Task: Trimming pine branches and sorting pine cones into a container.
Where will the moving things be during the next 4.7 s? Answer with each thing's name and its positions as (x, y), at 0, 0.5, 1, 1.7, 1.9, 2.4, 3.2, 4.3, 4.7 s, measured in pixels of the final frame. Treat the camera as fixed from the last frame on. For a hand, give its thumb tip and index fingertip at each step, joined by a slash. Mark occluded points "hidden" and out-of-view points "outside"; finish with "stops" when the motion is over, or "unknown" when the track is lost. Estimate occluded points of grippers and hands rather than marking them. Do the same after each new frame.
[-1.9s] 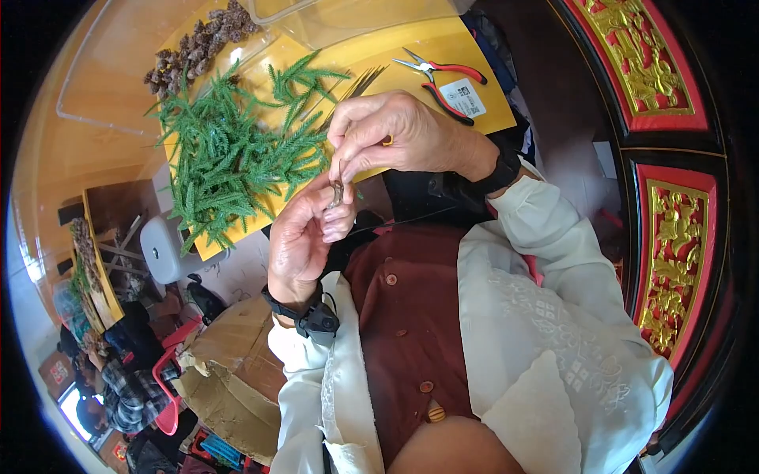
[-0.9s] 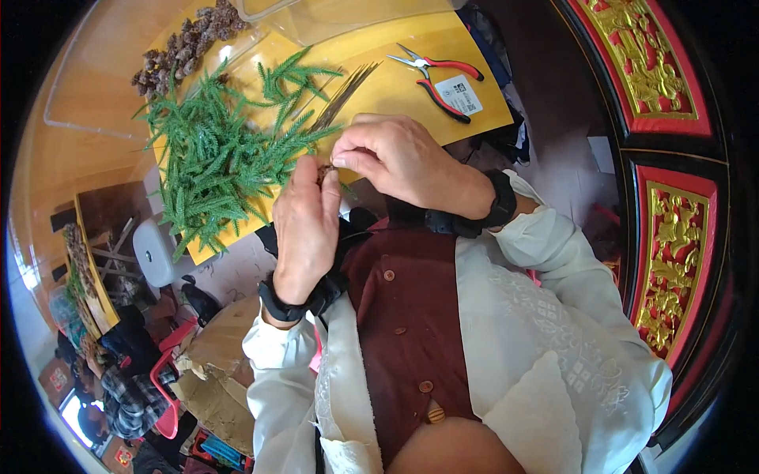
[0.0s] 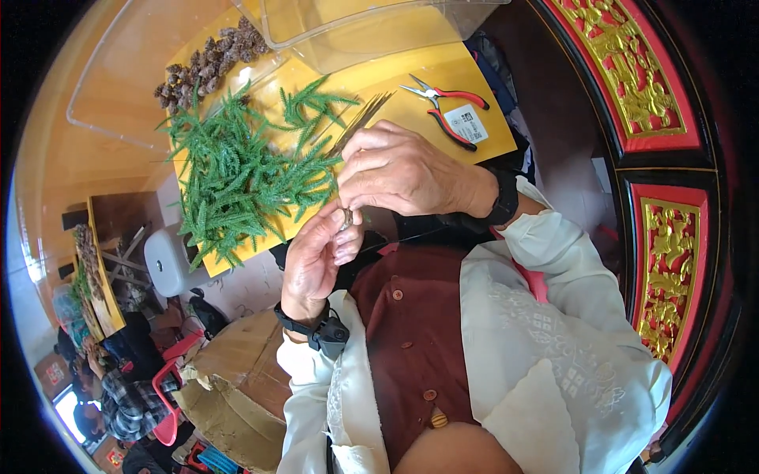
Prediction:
small pine cone on a wire: (346, 218) (335, 188) (344, 190) (359, 191) (361, 189) (357, 202) (339, 223) hidden hidden
green pine sprig: (308, 104) (308, 104) (308, 104) (302, 98) (285, 92) (272, 176) (268, 208) (290, 194) (294, 198)
left hand: (339, 214)/(358, 218) (337, 189)/(346, 193) (352, 188)/(357, 192) (306, 127)/(297, 120) (280, 113)/(275, 108) (236, 196)/(238, 177) (247, 229)/(209, 204) (285, 205)/(280, 190) (278, 207)/(277, 186)
right hand: (360, 208)/(354, 201) (351, 181)/(347, 175) (356, 178)/(346, 179) (365, 167)/(358, 175) (367, 167)/(359, 175) (362, 177)/(357, 186) (328, 207)/(335, 204) (338, 246)/(346, 239) (330, 251)/(334, 239)

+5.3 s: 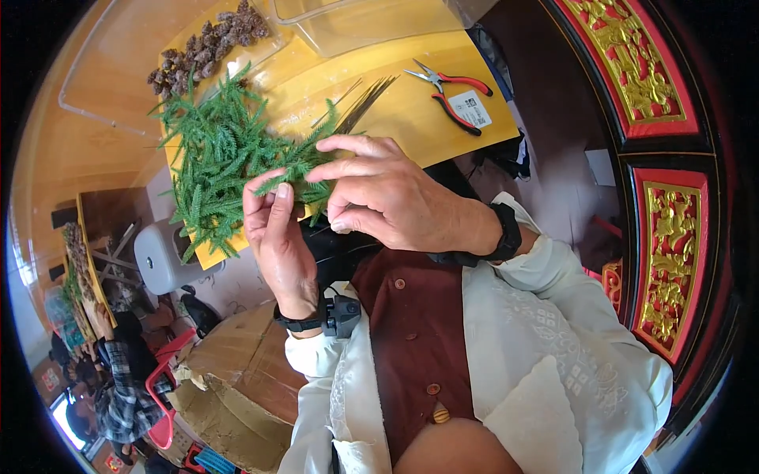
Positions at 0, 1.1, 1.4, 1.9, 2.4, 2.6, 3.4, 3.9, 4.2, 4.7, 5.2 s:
green pine sprig: (299, 173) (299, 174) (299, 171) (302, 164) (307, 174) (307, 179) (307, 190) (318, 188) (311, 188) (317, 185) (339, 192)
left hand: (282, 183)/(277, 170) (285, 186)/(279, 173) (289, 183)/(278, 181) (300, 182)/(287, 180) (288, 183)/(296, 176) (294, 181)/(296, 170) (283, 184)/(284, 169) (305, 184)/(304, 169) (321, 183)/(312, 174) (331, 181)/(322, 177) (325, 185)/(323, 180)
right hand: (341, 224)/(348, 214) (323, 209)/(330, 201) (331, 183)/(335, 173) (330, 182)/(337, 174) (330, 179)/(339, 172) (326, 178)/(333, 169) (333, 193)/(323, 177) (332, 190)/(333, 129) (332, 194)/(336, 127) (333, 187)/(339, 126) (339, 165)/(327, 159)

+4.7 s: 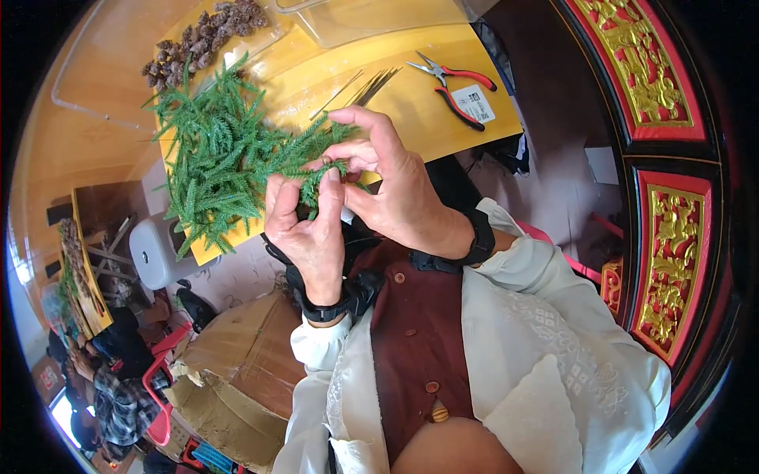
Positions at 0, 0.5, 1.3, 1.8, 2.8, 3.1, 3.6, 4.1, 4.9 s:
small pine cone on a wire: hidden hidden hidden hidden (330, 205) (336, 216) (330, 226) (320, 246) (313, 246)
green pine sprig: (315, 180) (338, 187) (362, 219) (336, 191) (349, 196) (361, 210) (357, 222) (353, 248) (344, 244)
red and black needle-nose pliers: (452, 84) (452, 84) (452, 84) (452, 84) (457, 75) (387, 149) (383, 158) (367, 168) (359, 166)
left hand: (330, 175)/(321, 172) (323, 180)/(321, 175) (339, 202)/(342, 182) (336, 178)/(332, 176) (311, 181)/(313, 176) (314, 190)/(318, 184) (308, 192)/(314, 185) (298, 217)/(313, 212) (281, 215)/(301, 225)
right hand: (332, 181)/(339, 118) (339, 159)/(326, 152) (357, 195)/(351, 194) (350, 170)/(349, 155) (455, 89)/(463, 69) (418, 164)/(394, 134) (418, 165)/(375, 142) (410, 168)/(354, 155) (402, 167)/(350, 155)

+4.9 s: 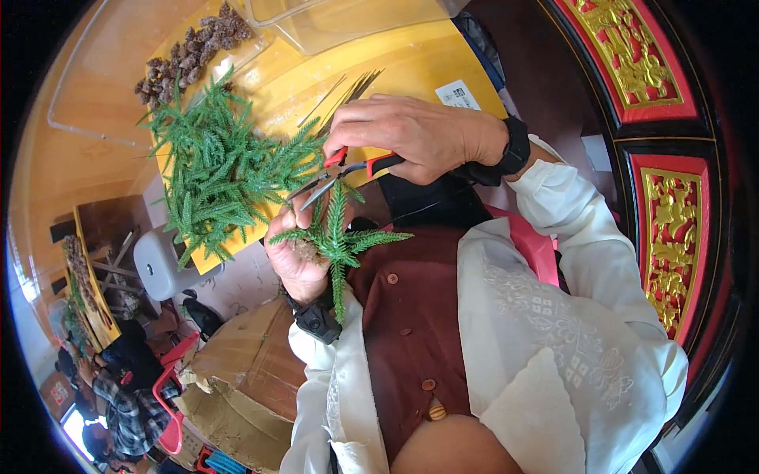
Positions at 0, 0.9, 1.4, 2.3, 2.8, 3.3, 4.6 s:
small pine cone on a wire: (306, 249) (309, 212) (308, 226) (311, 234) (312, 245) (324, 208) hidden
green pine sprig: (336, 245) (329, 209) (331, 227) (335, 234) (339, 250) (344, 212) (339, 204)
red and black needle-nose pliers: (344, 169) (343, 167) (341, 164) (348, 170) (349, 176) (349, 149) (361, 155)
left hand: (273, 221)/(293, 229) (293, 183)/(290, 179) (293, 196)/(291, 190) (303, 198)/(298, 189) (302, 211)/(313, 196) (308, 181)/(309, 175) (318, 182)/(313, 169)
right hand: (390, 167)/(336, 159) (370, 179)/(365, 161) (369, 170)/(346, 148) (378, 177)/(357, 155) (377, 163)/(347, 155) (365, 170)/(366, 153) (378, 172)/(383, 159)

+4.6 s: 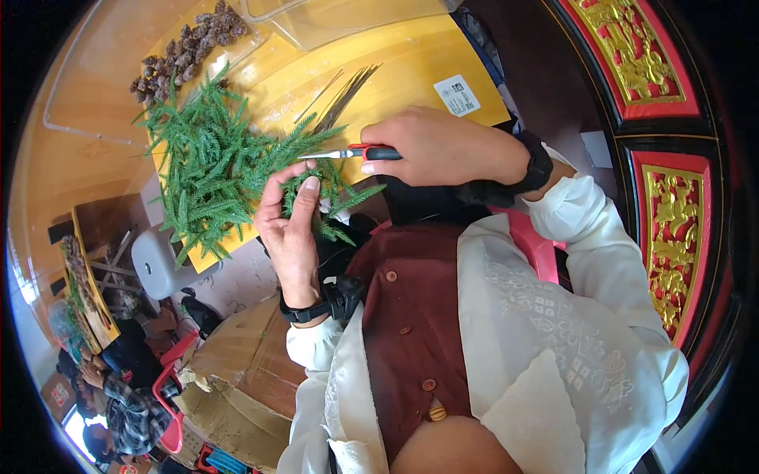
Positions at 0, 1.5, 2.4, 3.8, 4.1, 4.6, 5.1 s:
small pine cone on a wire: hidden hidden hidden (291, 183) (289, 185) (287, 186) outside
green pine sprig: (334, 201) (326, 198) (323, 195) (317, 188) (316, 193) (306, 195) outside
red and black needle-nose pliers: (356, 152) (348, 162) (339, 168) (337, 158) (336, 165) (335, 166) outside
left hand: (312, 179)/(308, 166) (300, 182)/(299, 168) (296, 183)/(292, 171) (300, 186)/(291, 175) (298, 187)/(290, 175) (294, 187)/(284, 171) (283, 186)/(257, 162)
right hand: (374, 168)/(379, 155) (370, 193)/(353, 167) (368, 185)/(368, 165) (358, 179)/(366, 157) (356, 189)/(363, 168) (362, 183)/(362, 164) outside

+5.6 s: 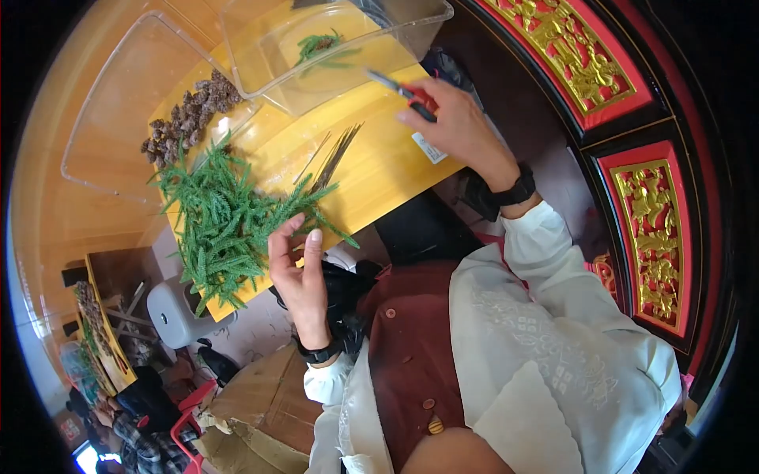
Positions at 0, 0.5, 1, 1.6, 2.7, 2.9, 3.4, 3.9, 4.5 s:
red and black needle-nose pliers: (406, 94) (397, 111) (403, 106) stops
pile of brown pine cones: (191, 116) (191, 116) (191, 116) (199, 113) (205, 126) (199, 124) (228, 134) stops
left hand: (312, 233)/(300, 221) (306, 217)/(286, 197) (181, 134)/(180, 131) (218, 111)/(196, 108) (248, 150)/(238, 90) (248, 135)/(230, 87) (254, 138)/(244, 112) (262, 161)/(263, 148) (277, 134)/(270, 129)
right hand: (403, 114)/(412, 92) (398, 134)/(407, 101) (388, 159)/(388, 117) (389, 168)/(388, 131) (390, 161)/(388, 132) stops

